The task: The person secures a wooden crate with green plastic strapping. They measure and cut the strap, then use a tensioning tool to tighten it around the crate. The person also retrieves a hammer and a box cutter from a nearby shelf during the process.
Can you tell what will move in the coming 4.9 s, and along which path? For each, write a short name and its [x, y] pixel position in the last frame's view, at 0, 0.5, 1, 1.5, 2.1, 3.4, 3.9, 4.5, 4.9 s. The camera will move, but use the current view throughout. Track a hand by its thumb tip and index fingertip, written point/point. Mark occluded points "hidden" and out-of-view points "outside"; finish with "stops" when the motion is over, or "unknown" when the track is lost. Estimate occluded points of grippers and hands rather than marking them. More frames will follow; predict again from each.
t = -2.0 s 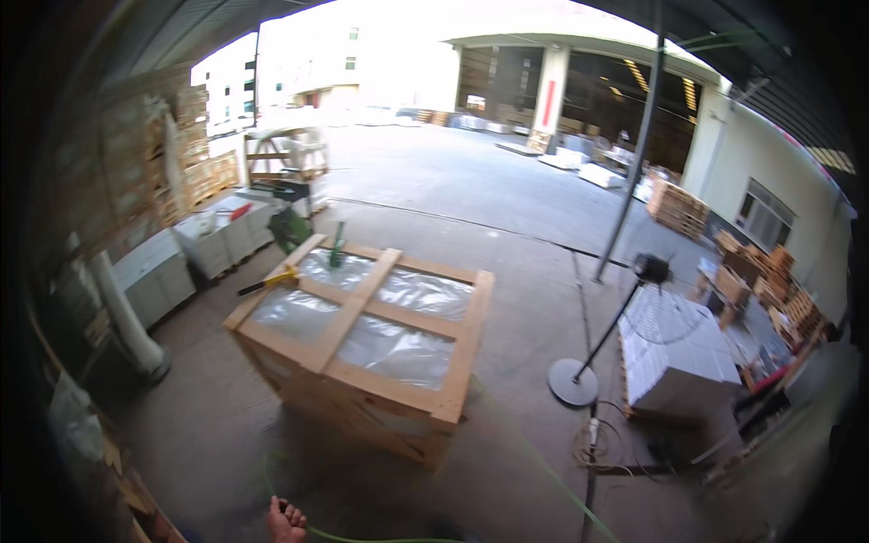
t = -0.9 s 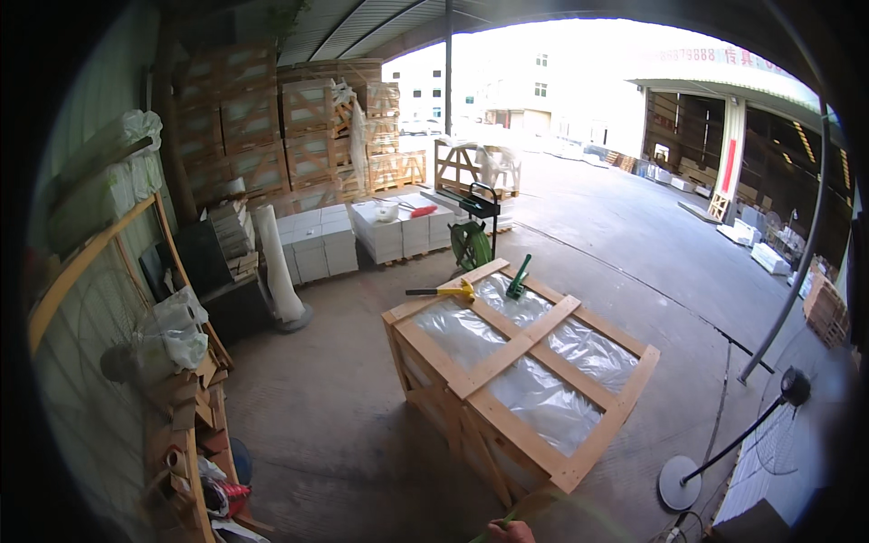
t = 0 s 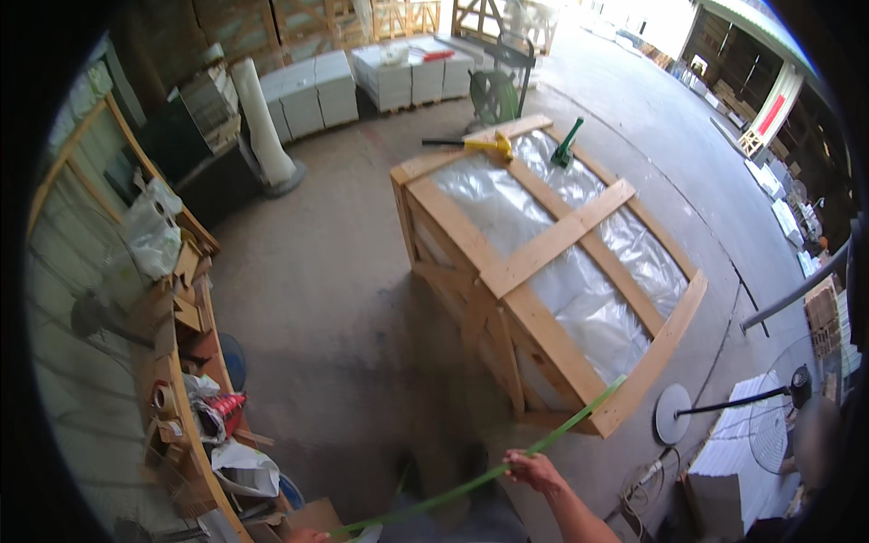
green plastic strap: [475, 482] [427, 480] [427, 459] [448, 426] [451, 414] hidden hidden hidden hidden
left hand: [325, 536]/[318, 542] outside outside [340, 504]/[337, 511] [443, 418]/[440, 422] [378, 470]/[376, 474] [536, 420]/[533, 418] [604, 403]/[599, 378] [597, 421]/[597, 394]
right hand: [515, 456]/[511, 455] [448, 459]/[455, 465] [444, 431]/[443, 436] [471, 411]/[470, 413] [461, 402]/[458, 406] [492, 491]/[486, 497] outside outside [634, 525]/[628, 525]

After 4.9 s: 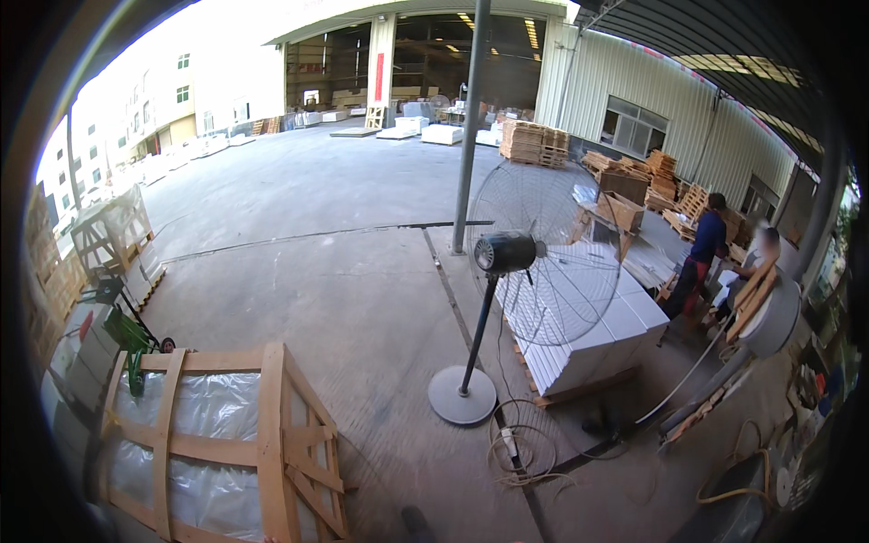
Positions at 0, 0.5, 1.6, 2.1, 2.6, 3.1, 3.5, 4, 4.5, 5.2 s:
green plastic strap: hidden [240, 380] [240, 380] [240, 380] [240, 380] [270, 391] [283, 387] [290, 363] [276, 357] [265, 333]
left hand: outside/[280, 541] outside [300, 318]/[302, 323] [272, 332]/[277, 338] [303, 369]/[310, 371] [318, 413]/[324, 412] [320, 406]/[323, 407] [296, 363]/[298, 360] [307, 345]/[306, 350] [330, 325]/[328, 328]
right hand: outside [492, 482]/[490, 489] [371, 314]/[374, 319] [296, 297]/[300, 302] [282, 318]/[289, 321] [286, 341]/[293, 342] [283, 343]/[288, 344] [289, 357]/[292, 351] [279, 341]/[283, 339] [235, 351]/[231, 356]

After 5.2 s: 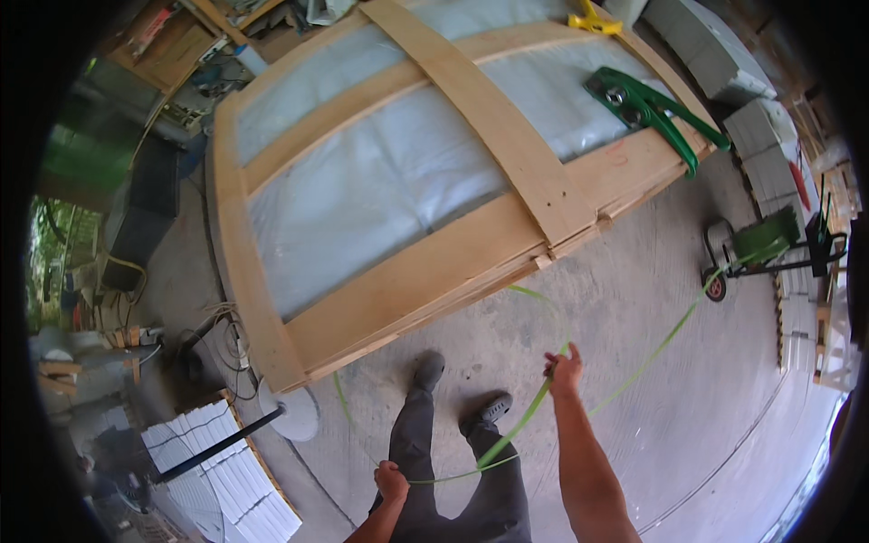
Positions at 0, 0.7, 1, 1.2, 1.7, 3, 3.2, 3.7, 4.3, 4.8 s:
green plastic strap: [523, 421] [429, 451] [431, 468] [392, 475] [288, 375] [353, 200] [341, 216] [346, 188] [353, 194] [368, 198]
green strap tensioning tool: [649, 111] [649, 111] [649, 111] [649, 111] [649, 111] [649, 111] [649, 111] [649, 111] [639, 113] [607, 88]
left hand: [392, 470]/[395, 466] [350, 480]/[328, 461] [315, 491]/[285, 465] [265, 464]/[236, 433] [182, 295]/[183, 299] [350, 308]/[372, 318] [372, 305]/[393, 310] [404, 294]/[424, 312] [438, 299]/[452, 310] [460, 299]/[474, 308]
right hand: [557, 357]/[566, 344] [487, 464]/[496, 450] [473, 499]/[482, 485] [426, 499]/[443, 488] [376, 440]/[391, 439] [431, 378]/[426, 370] [430, 373]/[433, 376] [546, 310]/[535, 303] [665, 144]/[678, 145] [641, 115]/[657, 119]

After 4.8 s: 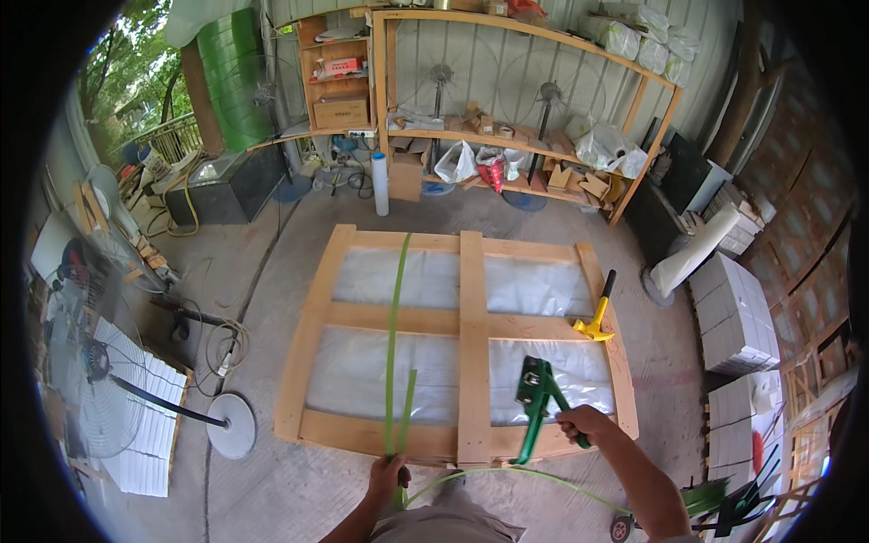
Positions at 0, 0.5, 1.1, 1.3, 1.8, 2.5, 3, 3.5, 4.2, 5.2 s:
green plastic strap: [390, 380] [390, 375] [379, 375] [372, 382] [371, 380] [374, 386] [380, 381] [378, 383] [378, 384] [379, 367]
green strap tensioning tool: [540, 398] [480, 386] [478, 385] [437, 426] [409, 449] [413, 452] [412, 452] [407, 452] [401, 451] [380, 445]
left hand: [402, 457]/[406, 464] [397, 453]/[401, 462] [388, 453]/[394, 463] [382, 453]/[388, 461] [376, 451]/[381, 461] [377, 458]/[382, 469] [373, 448]/[374, 456] [391, 460]/[398, 469] [385, 468]/[391, 469] [358, 476]/[366, 488]
right hand: [557, 416]/[565, 422] [476, 395]/[493, 405] [473, 412]/[475, 418] [441, 453]/[444, 459] [415, 480]/[421, 485] [419, 482]/[426, 484] [419, 483]/[424, 485] [410, 480]/[415, 486] [395, 482]/[400, 485] [379, 447]/[392, 442]

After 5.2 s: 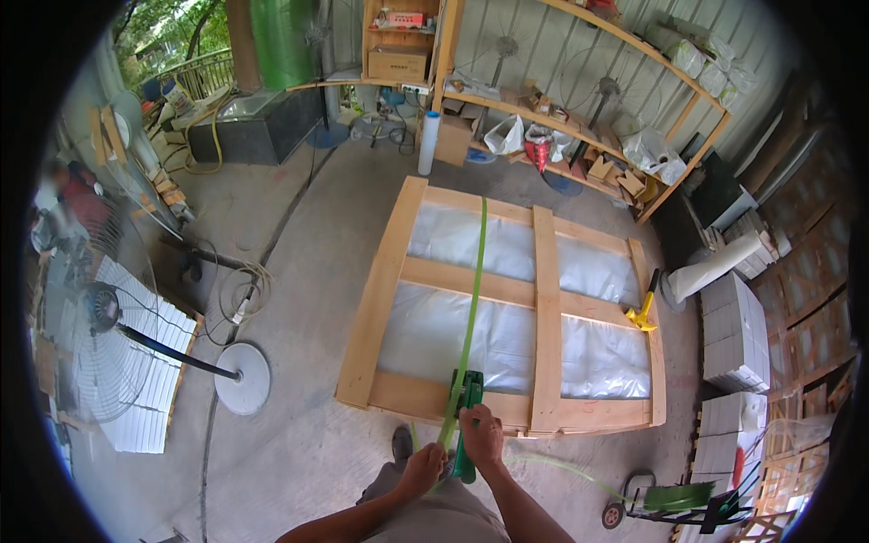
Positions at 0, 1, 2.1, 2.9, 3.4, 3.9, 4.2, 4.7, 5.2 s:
green plastic strap: [470, 333] [471, 329] [437, 350] [423, 359] [428, 361] [422, 359] [424, 359] [460, 363] [466, 339]
left hand: [439, 447]/[442, 460] [465, 359]/[471, 370] [429, 386]/[435, 395] [414, 385]/[420, 396] [419, 390]/[424, 399] [411, 388]/[417, 399] [413, 389]/[417, 399] [445, 432]/[448, 440] [445, 432]/[454, 436]
right hand: [464, 416]/[474, 411] [463, 475]/[457, 477] [464, 422]/[469, 425] [461, 425]/[467, 426] [462, 426]/[467, 429] [462, 425]/[468, 428] [462, 426]/[468, 429] [464, 423]/[471, 428] [453, 420]/[466, 426]

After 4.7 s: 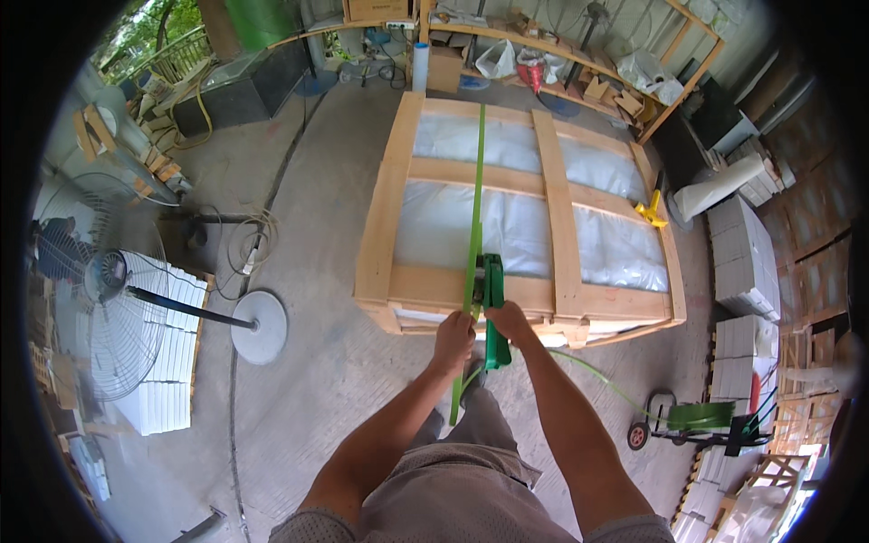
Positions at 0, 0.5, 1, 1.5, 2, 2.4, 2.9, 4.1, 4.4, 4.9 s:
green plastic strap: [475, 238] [478, 220] [474, 223] [470, 224] [464, 224] [465, 223] [463, 226] [465, 223] [468, 222] [474, 222]
left hand: [468, 315]/[472, 323] [468, 318]/[477, 324] [468, 311]/[474, 317] [460, 303]/[464, 304] [457, 305]/[452, 291] [462, 306]/[457, 288] [461, 300]/[460, 283] [464, 300]/[462, 287] [476, 295]/[474, 287] [487, 317]/[473, 296]
right hand: [486, 312]/[493, 318] [475, 307]/[489, 317] [485, 305]/[502, 301] [492, 288]/[503, 295] [489, 284]/[505, 290] [491, 287]/[507, 290] [493, 282]/[508, 290] [489, 275]/[503, 282] [488, 276]/[498, 282] [487, 276]/[494, 283]

